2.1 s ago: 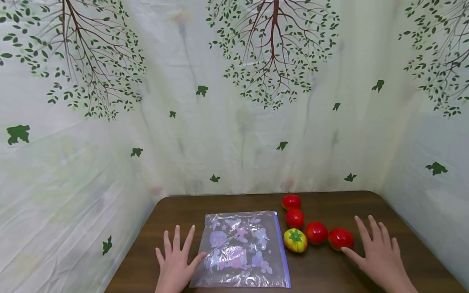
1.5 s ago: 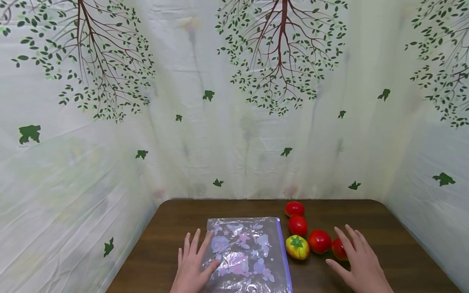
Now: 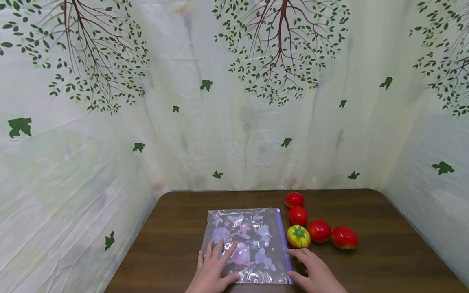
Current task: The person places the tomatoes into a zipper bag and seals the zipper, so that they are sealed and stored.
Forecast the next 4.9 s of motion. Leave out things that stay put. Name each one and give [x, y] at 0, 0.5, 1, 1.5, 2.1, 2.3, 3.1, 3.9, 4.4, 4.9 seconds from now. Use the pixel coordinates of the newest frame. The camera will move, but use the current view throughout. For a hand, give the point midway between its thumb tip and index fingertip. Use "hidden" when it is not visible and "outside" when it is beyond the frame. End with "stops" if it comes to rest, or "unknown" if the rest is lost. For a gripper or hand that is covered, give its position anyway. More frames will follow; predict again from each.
left hand: [232, 257] [233, 260] [232, 260] [225, 255] [220, 250] [219, 248] [221, 251] [254, 228] [279, 224] [277, 231]
right hand: [279, 261] [277, 263] [277, 261] [277, 260] [278, 256] [279, 254] [279, 246] stops

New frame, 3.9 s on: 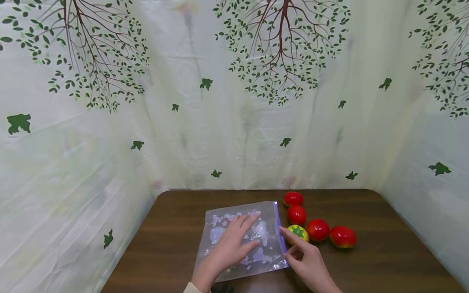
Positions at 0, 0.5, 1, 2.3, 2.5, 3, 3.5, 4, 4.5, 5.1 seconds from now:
left hand: [253, 228] [278, 224] [276, 231] [266, 230] [267, 228] [263, 227] stops
right hand: [276, 242] [278, 239] [277, 242] [276, 245] [275, 245] [270, 250] [273, 250] [273, 251] [271, 253] [272, 249]

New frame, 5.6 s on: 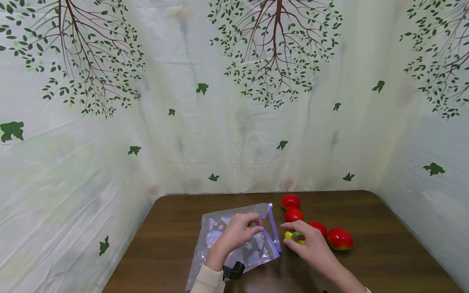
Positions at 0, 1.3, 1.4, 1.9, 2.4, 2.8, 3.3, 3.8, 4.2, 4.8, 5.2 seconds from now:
yellow-red tomato with green stem: [295, 238] [295, 237] [295, 237] [294, 238] [293, 239] [293, 240] [293, 239] [293, 237] [295, 233] [299, 227] [300, 225]
right hand: [275, 233] [279, 234] [279, 236] [280, 239] [281, 241] [281, 243] [281, 243] [280, 240] [281, 235] [285, 227] [285, 224]

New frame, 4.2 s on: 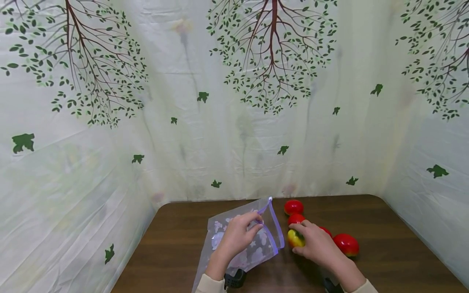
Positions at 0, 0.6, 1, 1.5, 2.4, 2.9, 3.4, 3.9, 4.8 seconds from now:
clear zipper bag with purple seal: [240, 243] [242, 244] [242, 244] [245, 245] [249, 245] [251, 245] stops
yellow-red tomato with green stem: [297, 238] [301, 232] [302, 230] [301, 226] [294, 226] [290, 228] [289, 230] [289, 230] [267, 249]
right hand: [283, 240] [287, 232] [287, 229] [287, 224] [282, 220] [279, 224] stops

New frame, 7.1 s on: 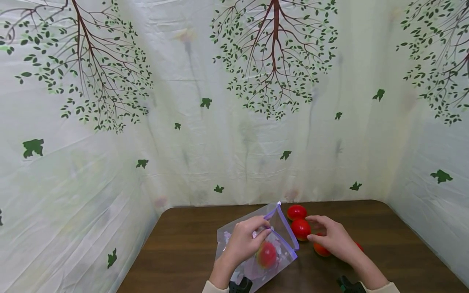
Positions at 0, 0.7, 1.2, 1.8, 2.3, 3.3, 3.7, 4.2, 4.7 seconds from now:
red tomato: [322, 247] [322, 247] [322, 247] [322, 243] [322, 243] [321, 241] [319, 238] [317, 236] [318, 234]
right hand: [299, 227] [303, 231] [305, 235] [306, 242] [307, 245] [306, 241] [305, 239] [303, 237] [303, 234]

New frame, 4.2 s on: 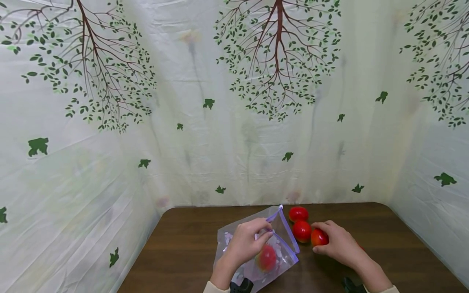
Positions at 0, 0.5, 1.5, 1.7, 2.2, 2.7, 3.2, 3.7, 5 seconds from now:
yellow-red tomato with green stem: [267, 258] [267, 258] [267, 258] [267, 258] [267, 258] [267, 258] [267, 258] [267, 258] [258, 263]
red tomato: [320, 238] [321, 235] [317, 234] [315, 234] [309, 235] [303, 235] [297, 236] [291, 234] [272, 246]
right hand: [305, 239] [305, 235] [300, 232] [298, 231] [293, 232] [288, 232] [285, 231] [279, 229] [268, 227]

